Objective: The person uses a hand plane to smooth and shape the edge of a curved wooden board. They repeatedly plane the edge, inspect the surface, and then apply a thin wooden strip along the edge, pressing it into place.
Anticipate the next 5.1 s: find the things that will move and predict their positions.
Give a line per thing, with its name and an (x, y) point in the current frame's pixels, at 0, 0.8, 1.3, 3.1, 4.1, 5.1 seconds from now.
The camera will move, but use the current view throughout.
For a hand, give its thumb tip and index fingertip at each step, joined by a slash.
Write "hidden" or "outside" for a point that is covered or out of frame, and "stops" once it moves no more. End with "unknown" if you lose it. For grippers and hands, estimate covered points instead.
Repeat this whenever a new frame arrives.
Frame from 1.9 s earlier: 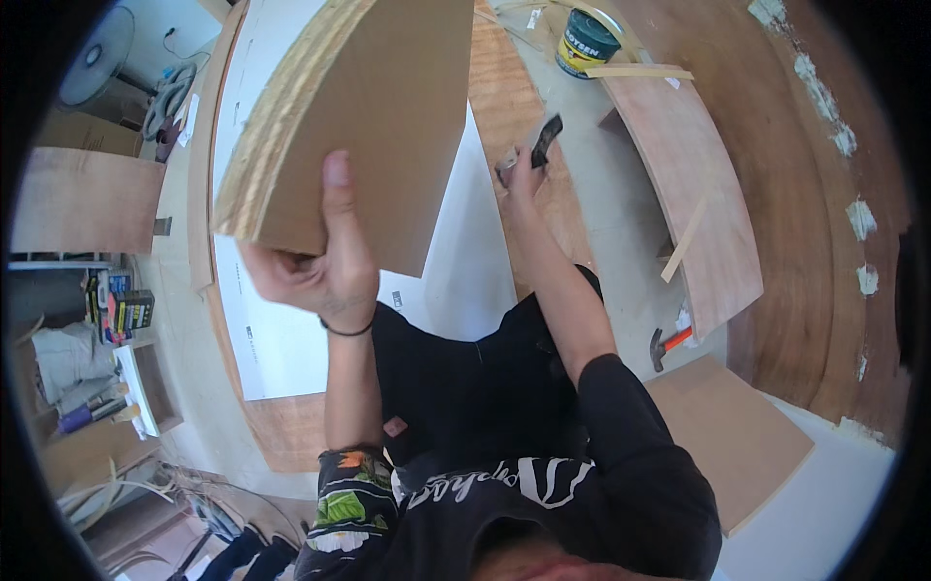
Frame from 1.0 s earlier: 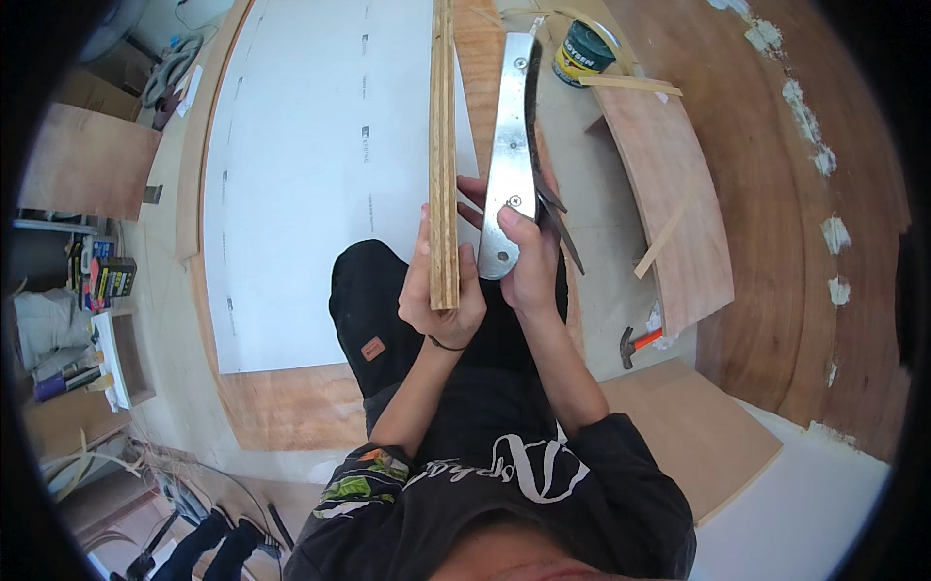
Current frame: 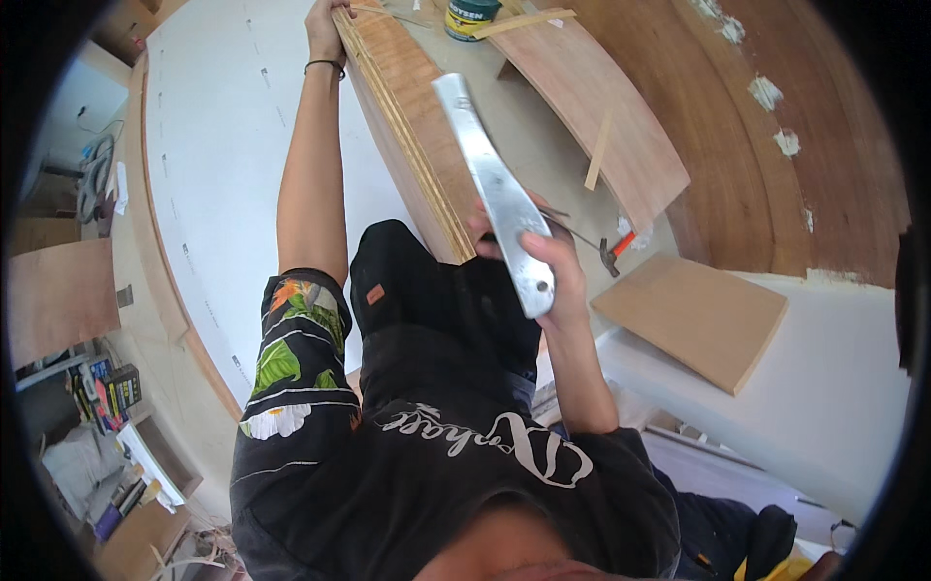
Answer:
thick plywood board: (407, 145) (422, 169) (421, 180) (449, 173) (429, 153) (423, 155)
metal hand plane: (498, 196) (527, 256) (520, 261) (560, 248) (539, 217) (462, 133)
left hand: (327, 1)/(337, 2) outside/(355, 0) outside outside outside (342, 2)/outside
right hand: (526, 238)/(503, 191) (548, 303)/(533, 259) (553, 304)/(524, 248) (552, 301)/(591, 225) (525, 270)/(565, 193) (464, 169)/(489, 98)

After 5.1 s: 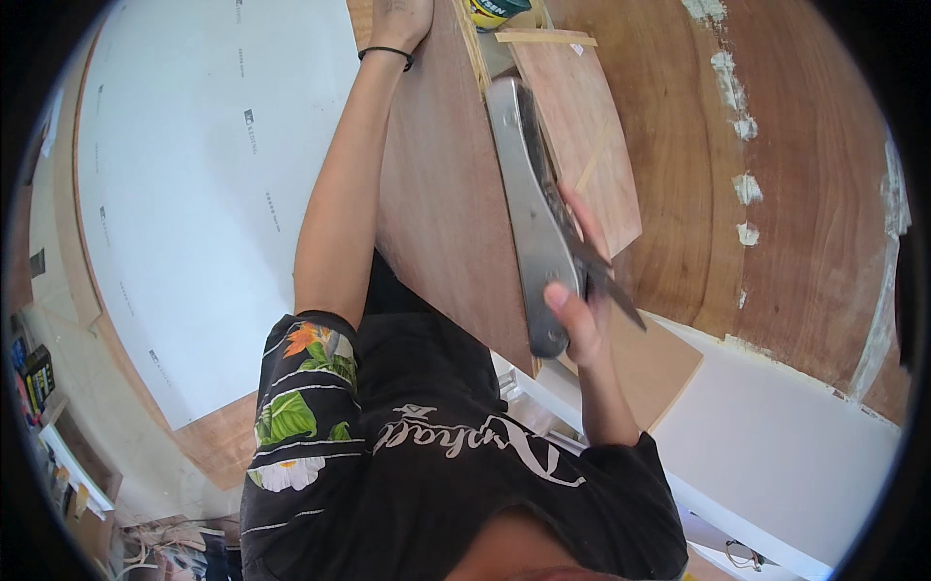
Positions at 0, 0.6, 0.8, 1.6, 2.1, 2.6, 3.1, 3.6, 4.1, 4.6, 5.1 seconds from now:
thick plywood board: (444, 189) (444, 188) (430, 192) (435, 169) (444, 174) (407, 199) (439, 139) (439, 139) (434, 178) (445, 175) (445, 170)
metal hand plane: (535, 218) (514, 124) (504, 166) (493, 3) outside outside outside outside outside outside outside
right hand: (544, 280)/(565, 176) (523, 181)/(541, 94) (509, 224)/(531, 113) (500, 29)/outside outside outside outside outside outside outside outside

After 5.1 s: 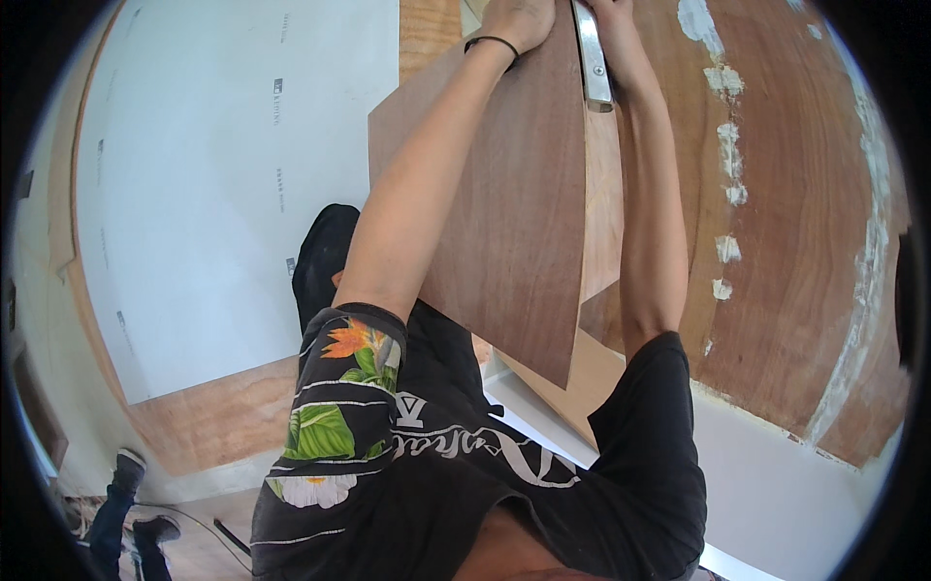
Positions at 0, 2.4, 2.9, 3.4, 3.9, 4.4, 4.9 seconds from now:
thick plywood board: (502, 196) (508, 243) (507, 252) (505, 263) (547, 219) (528, 218) (521, 227)
metal hand plane: (591, 44) (589, 262) (644, 271) (577, 268) (609, 125) (608, 108) (598, 136)
right hand: outside (564, 308)/(604, 263) (579, 333)/(643, 291) (544, 337)/(594, 265) (638, 45)/(614, 36) (622, 27)/(595, 17) (608, 43)/(627, 14)

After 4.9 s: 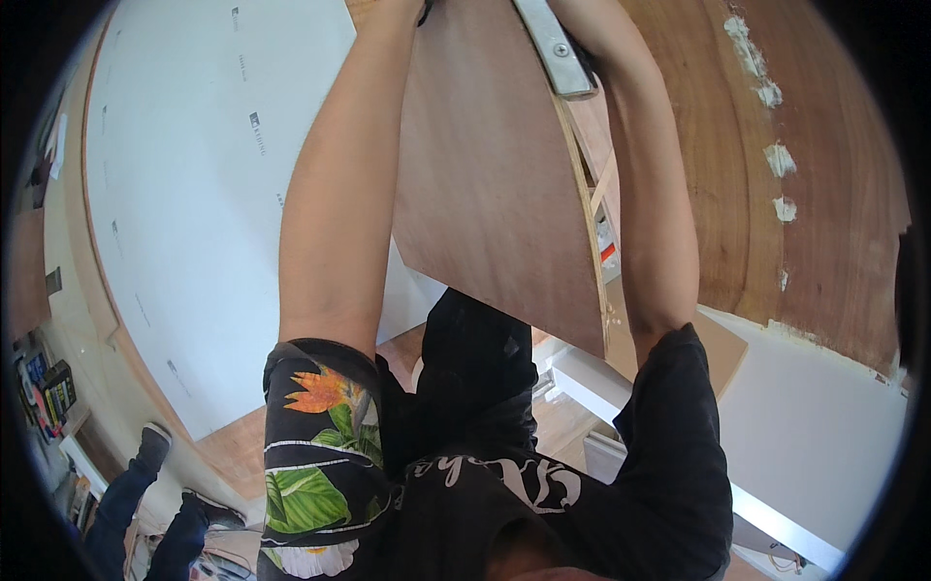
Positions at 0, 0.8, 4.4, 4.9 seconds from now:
thick plywood board: (492, 174) (466, 193) hidden hidden
metal hand plane: (553, 41) (581, 173) (638, 276) (617, 239)
right hand: outside (553, 141)/(599, 63) (633, 310)/(632, 240) (597, 267)/(627, 177)

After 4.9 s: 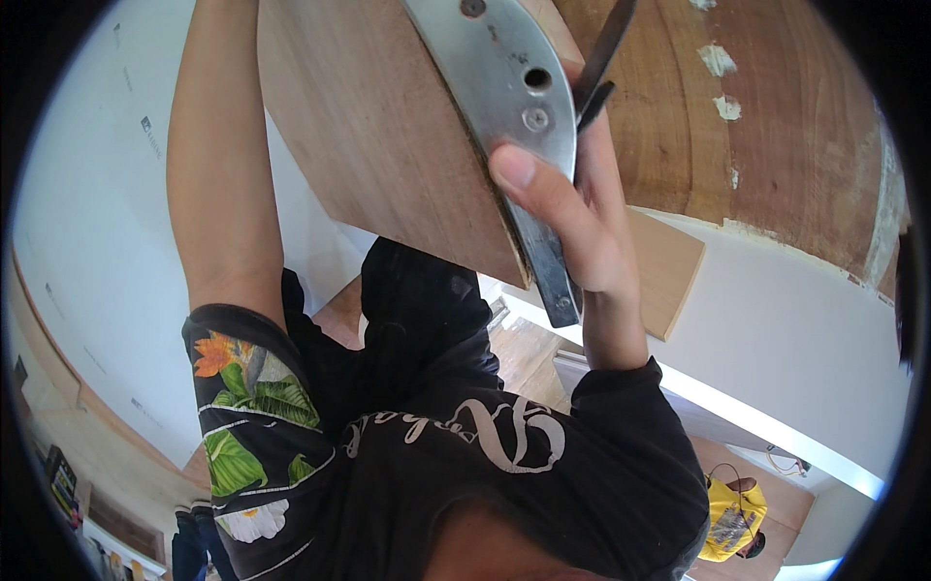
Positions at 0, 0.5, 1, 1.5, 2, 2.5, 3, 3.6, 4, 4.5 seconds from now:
thick plywood board: hidden (342, 145) (248, 142) (338, 101) (397, 77) (307, 111) (377, 107) (393, 109) (395, 112) (407, 96)
metal hand plane: (521, 131) (569, 292) (446, 269) (434, 266) (427, 270) outside outside outside outside outside
right hand: (494, 165)/(527, 61) (569, 339)/(512, 285) (467, 289)/(388, 268) (440, 293)/(386, 262) (435, 304)/(381, 280) unknown

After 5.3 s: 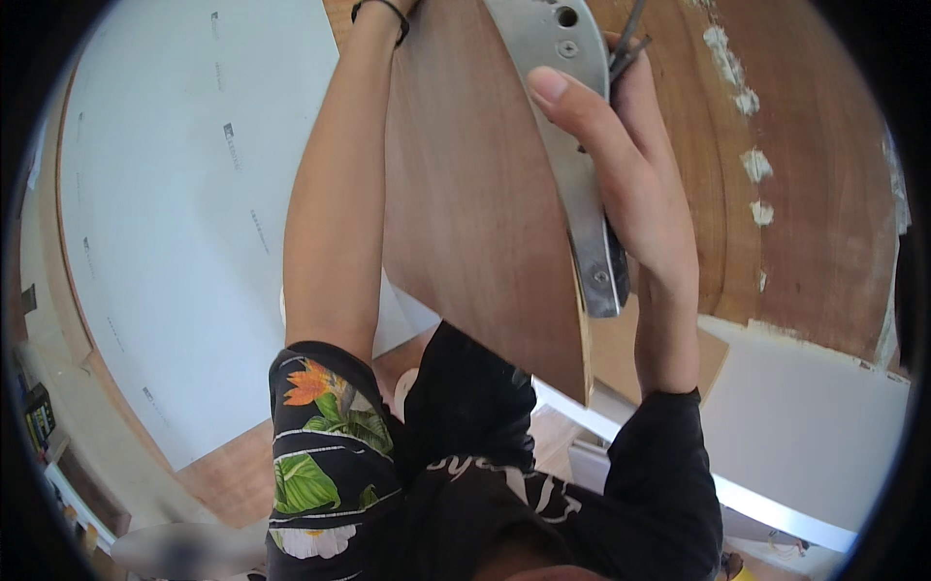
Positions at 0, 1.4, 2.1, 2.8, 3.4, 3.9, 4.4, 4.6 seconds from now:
thick plywood board: (477, 203) (456, 198) (483, 204) (470, 206) (423, 201) (366, 173) (487, 202) (500, 201)
metal hand plane: (570, 131) (626, 150) (553, 40) (598, 207) (588, 408) (514, 359) (494, 349) (489, 348)
left hand: outside outside outside outside outside outside (499, 403)/(525, 365) (492, 401)/(533, 381)
right hand: (548, 61)/(555, 30) (625, 73)/(613, 53) outside (585, 205)/(604, 142) (578, 471)/(610, 373) (533, 390)/(434, 357) (498, 387)/(459, 340) (488, 375)/(460, 323)

